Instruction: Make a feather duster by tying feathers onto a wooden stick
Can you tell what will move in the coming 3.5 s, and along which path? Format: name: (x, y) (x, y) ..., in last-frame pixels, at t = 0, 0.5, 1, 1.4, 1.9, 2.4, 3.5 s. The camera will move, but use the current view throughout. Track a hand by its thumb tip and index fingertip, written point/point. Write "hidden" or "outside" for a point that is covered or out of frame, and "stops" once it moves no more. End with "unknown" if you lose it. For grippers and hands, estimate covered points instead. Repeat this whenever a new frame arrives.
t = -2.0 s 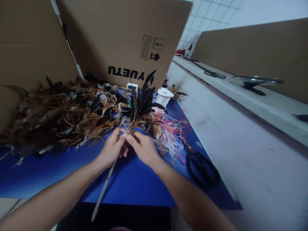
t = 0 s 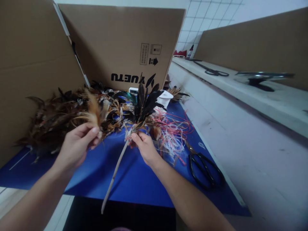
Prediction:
golden-brown feather tuft: (93, 114) (126, 120) (129, 123) (129, 124) stops
left hand: (100, 130)/(98, 131) (127, 133)/(125, 134) (127, 135)/(123, 136) (128, 134)/(123, 136) (128, 135)/(124, 137) (127, 136)/(128, 144) (130, 136)/(131, 141)
right hand: (132, 134)/(128, 139) (130, 135)/(128, 140) (129, 137)/(127, 141) (128, 136)/(126, 139) (128, 136)/(127, 139) (128, 136)/(127, 142) (127, 137)/(135, 142)

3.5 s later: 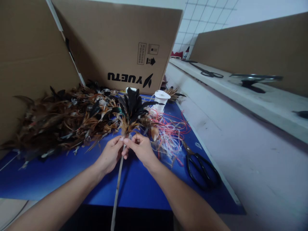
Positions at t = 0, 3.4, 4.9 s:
golden-brown feather tuft: (126, 127) (123, 125) (132, 123)
left hand: (128, 138)/(129, 143) (125, 136)/(123, 139) (127, 136)/(127, 140)
right hand: (125, 139)/(132, 144) (126, 138)/(126, 141) unknown

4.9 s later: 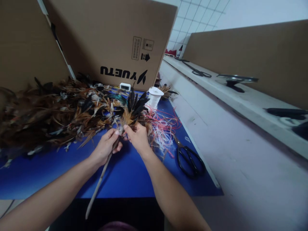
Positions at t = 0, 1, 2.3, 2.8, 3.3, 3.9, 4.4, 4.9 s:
left hand: (122, 131)/(122, 135) (124, 132)/(124, 138) (123, 132)/(124, 141) (125, 133)/(124, 139) (125, 135)/(123, 141) (124, 137)/(122, 143) (124, 140)/(124, 140) (124, 141)/(123, 130)

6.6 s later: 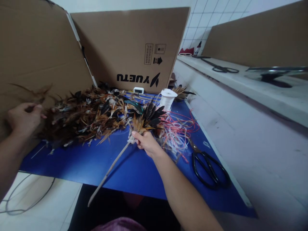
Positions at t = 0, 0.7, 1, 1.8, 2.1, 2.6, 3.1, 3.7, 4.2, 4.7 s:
wooden stick with black and brown feathers: (132, 139) (132, 139) (132, 139) (134, 136) (132, 136) (132, 137) (132, 137) (142, 133) stops
wispy brown feather tuft: hidden hidden (61, 78) (130, 122) (131, 123) (135, 124) (137, 124) (149, 117) stops
reddish-brown feather tuft: hidden hidden hidden hidden hidden hidden hidden (125, 132) (125, 131) (120, 111)
right hand: (131, 132)/(136, 138) (131, 132)/(135, 137) (132, 131)/(135, 137) (134, 129)/(138, 136) (133, 130)/(134, 136) (132, 131)/(134, 138) (132, 131)/(133, 138) (142, 125)/(142, 128) stops

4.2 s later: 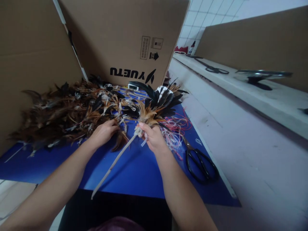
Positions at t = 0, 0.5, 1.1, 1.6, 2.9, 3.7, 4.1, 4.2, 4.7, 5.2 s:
wooden stick with black and brown feathers: (138, 132) (137, 133) (133, 136) (131, 137) (131, 137) (141, 132) (140, 132) stops
reddish-brown feather tuft: (119, 129) (114, 108) (133, 114) (133, 117) (132, 120) (149, 115) (148, 114) (148, 115) hidden hidden
small tan feather tuft: hidden hidden hidden hidden hidden (125, 147) (123, 124) (122, 116) (140, 115) (127, 113)
left hand: (116, 130)/(121, 131) (116, 119)/(114, 122) (131, 125)/(128, 128) (132, 126)/(128, 128) (130, 129)/(126, 129) (117, 147)/(123, 145) (118, 132)/(118, 132) (120, 127)/(118, 125) (140, 127)/(138, 129) (131, 122)/(128, 125)
right hand: (139, 123)/(139, 126) (138, 124)/(137, 127) (134, 128)/(131, 127) (131, 129)/(129, 130) (130, 130)/(129, 132) (142, 123)/(141, 125) (141, 123)/(141, 125) (140, 124)/(140, 126) (136, 125)/(136, 128) (138, 124)/(138, 129)

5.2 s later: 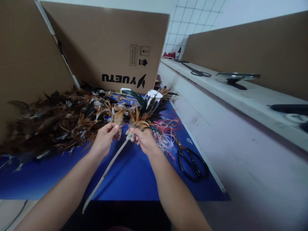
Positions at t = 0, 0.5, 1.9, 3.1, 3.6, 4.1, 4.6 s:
small tan feather tuft: (118, 118) (127, 120) (130, 120) (128, 121) hidden hidden hidden
left hand: (122, 127)/(120, 130) (125, 131)/(121, 129) (127, 135)/(125, 132) (123, 127)/(127, 133) (129, 133)/(132, 142) (131, 132)/(134, 138) (129, 134)/(128, 141)
right hand: (130, 128)/(130, 134) (127, 131)/(126, 134) (127, 131)/(126, 134) (125, 133)/(125, 132) (125, 132)/(126, 141) stops

